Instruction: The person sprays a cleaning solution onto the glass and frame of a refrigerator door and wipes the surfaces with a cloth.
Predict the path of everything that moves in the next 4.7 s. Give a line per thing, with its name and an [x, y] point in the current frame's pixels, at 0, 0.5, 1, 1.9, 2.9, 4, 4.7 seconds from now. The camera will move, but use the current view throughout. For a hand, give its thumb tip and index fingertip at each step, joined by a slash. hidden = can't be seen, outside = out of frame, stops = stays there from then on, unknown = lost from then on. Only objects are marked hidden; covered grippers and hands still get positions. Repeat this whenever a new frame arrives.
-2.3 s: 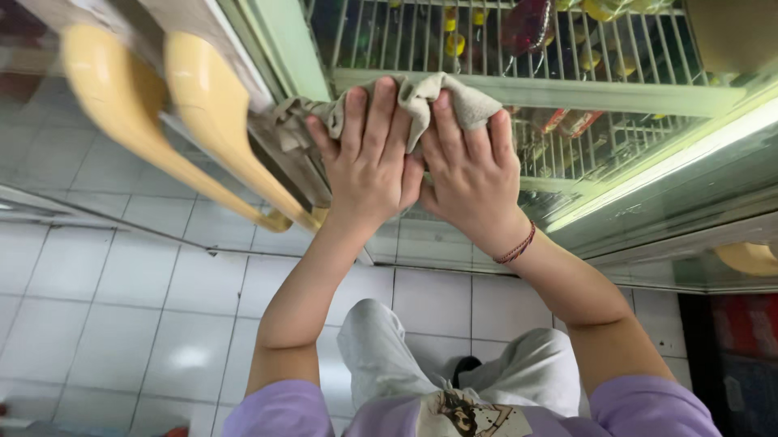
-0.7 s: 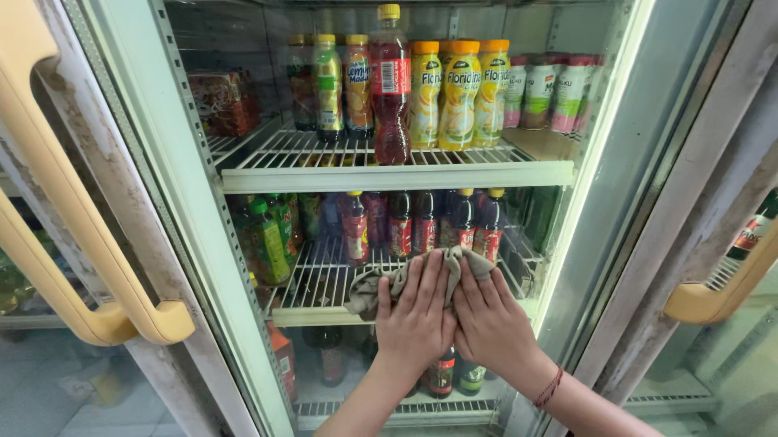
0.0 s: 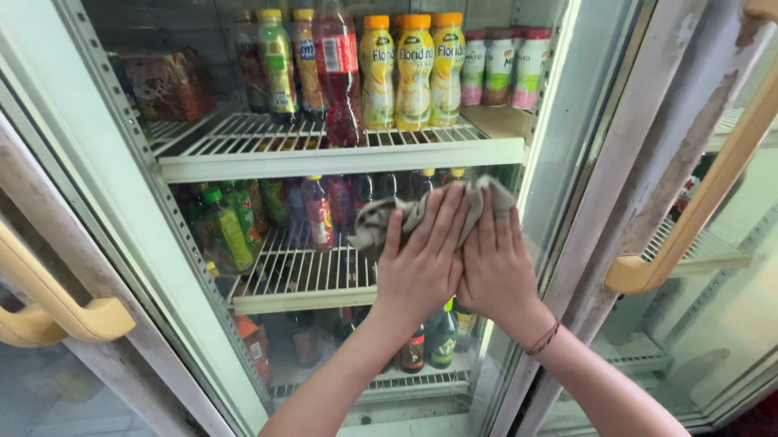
plain grey-beige cloth: [438, 211] [552, 55] [569, 137] [407, 229] [353, 269] [252, 324] outside
left hand: [458, 239]/[463, 184] [580, 94]/[586, 31] [573, 179]/[586, 134] [493, 253]/[491, 233] [347, 284]/[356, 250] [252, 331]/[243, 318] outside
right hand: [458, 250]/[475, 196] [567, 125]/[603, 64] [561, 204]/[605, 151] [496, 249]/[515, 225] [352, 290]/[386, 250] [263, 337]/[266, 318] outside

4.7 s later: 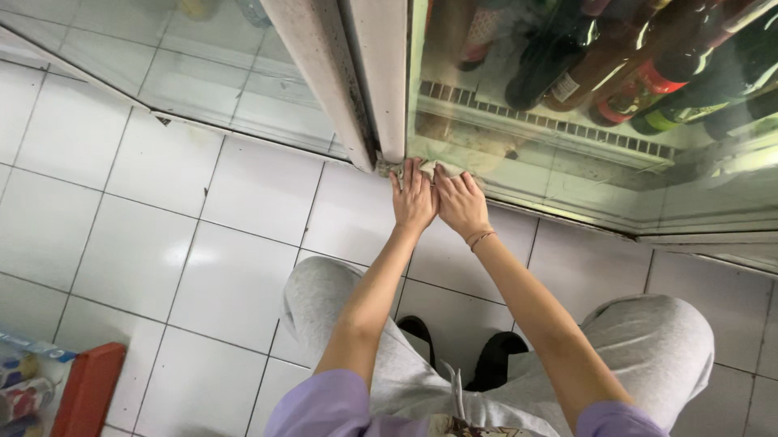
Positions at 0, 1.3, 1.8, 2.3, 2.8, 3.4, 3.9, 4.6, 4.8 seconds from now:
plain grey-beige cloth: [428, 171] [519, 195] outside [613, 195] [735, 186] outside [593, 224] [670, 182] [550, 202]
left hand: [434, 185]/[425, 173] [511, 207]/[519, 189] outside [603, 200]/[634, 187] [707, 202]/[746, 176] outside [567, 223]/[609, 225] [644, 197]/[691, 192] [522, 201]/[553, 197]
right hand: [439, 191]/[435, 171] [521, 222]/[531, 200] outside [595, 217]/[633, 191] [716, 217]/[775, 179] [774, 249]/outside [582, 243]/[606, 229] [617, 220]/[695, 192] [541, 227]/[566, 203]

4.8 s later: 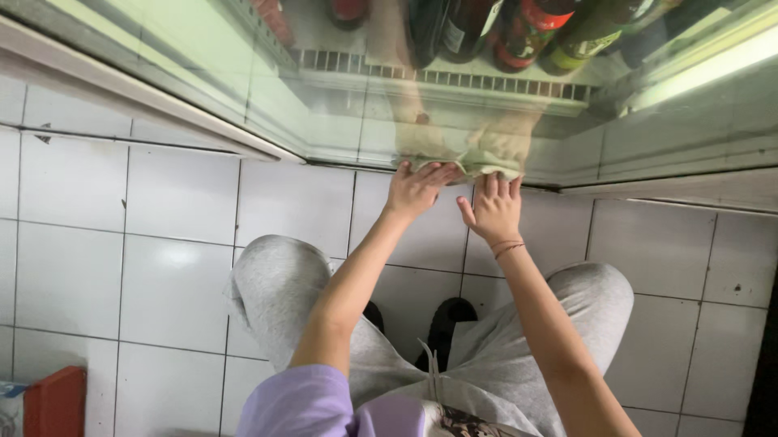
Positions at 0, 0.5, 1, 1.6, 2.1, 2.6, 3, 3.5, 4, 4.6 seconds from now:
plain grey-beige cloth: [464, 168] [405, 128] [361, 141] [313, 102] [319, 143] [315, 189] [19, 280] hidden hidden hidden
left hand: [437, 170]/[464, 163] [441, 127]/[402, 111] [392, 139]/[374, 120] [363, 99]/[310, 63] [343, 144]/[322, 123] [321, 196]/[301, 175] [57, 272]/[56, 208] unknown
right hand: [460, 197]/[483, 166] [412, 194]/[442, 123] [370, 184]/[393, 133] [343, 222]/[333, 186] [324, 213]/[312, 192] [329, 202]/[310, 180] [140, 215]/[137, 165] unknown

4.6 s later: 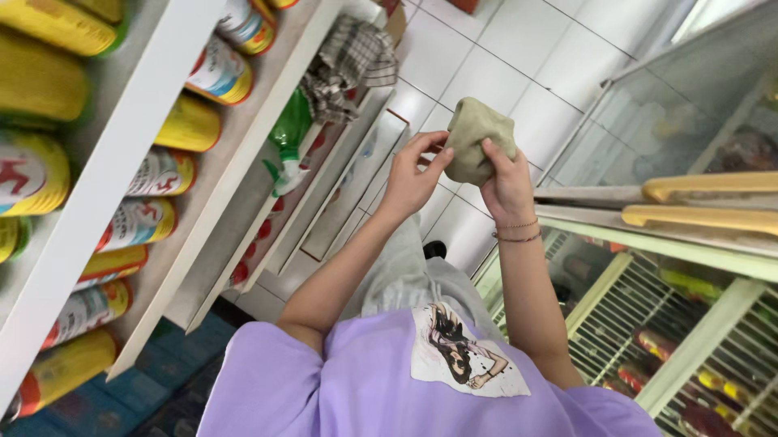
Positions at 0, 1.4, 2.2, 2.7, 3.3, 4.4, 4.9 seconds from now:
plain grey-beige cloth: [479, 141] [418, 91] [346, 72] [346, 73] [341, 67] [341, 67] hidden
black and white checkered cloth: [349, 67] [361, 73] [363, 170] [364, 171] [441, 158] outside outside
left hand: [450, 151]/[450, 134] [354, 113]/[361, 108] [351, 185]/[368, 169] [347, 182]/[360, 171] [407, 165]/[411, 156] [720, 135]/[776, 55] outside
right hand: [492, 142]/[485, 129] [423, 92]/[427, 85] [359, 71]/[364, 68] [347, 69]/[360, 86] [473, 148]/[466, 138] outside outside

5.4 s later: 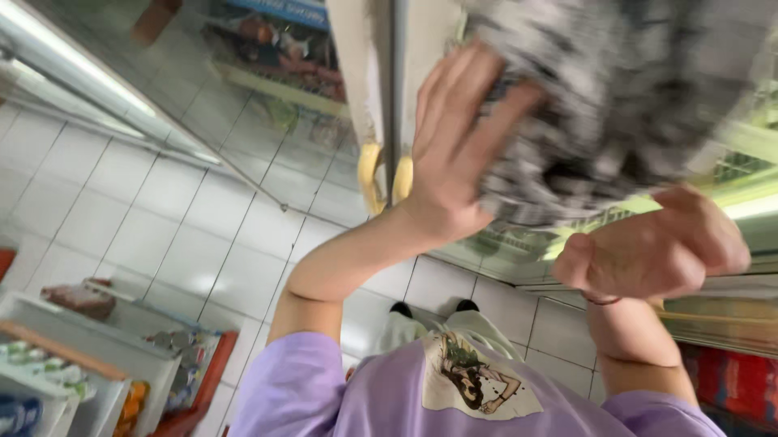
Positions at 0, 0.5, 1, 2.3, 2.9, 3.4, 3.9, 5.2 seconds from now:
black and white checkered cloth: [602, 109] outside hidden hidden hidden hidden hidden hidden
left hand: [545, 151]/[538, 94] outside unknown
right hand: [579, 229]/[638, 216] [699, 67]/outside unknown

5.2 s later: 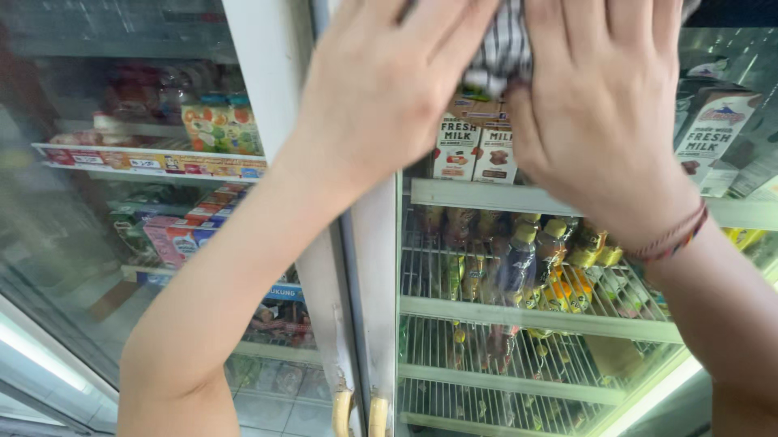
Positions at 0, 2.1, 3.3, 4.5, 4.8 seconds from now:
black and white checkered cloth: [504, 42] [659, 196] [718, 356] [752, 338] [723, 358]
left hand: [437, 93]/[480, 29] [594, 212]/[629, 177] [711, 377]/[731, 358] [715, 365]/[751, 354] [675, 387]/[707, 373]
right hand: [515, 119]/[534, 20] [678, 219]/[682, 180] [703, 386]/[703, 349] [717, 370]/[729, 333] [694, 391]/[700, 355]

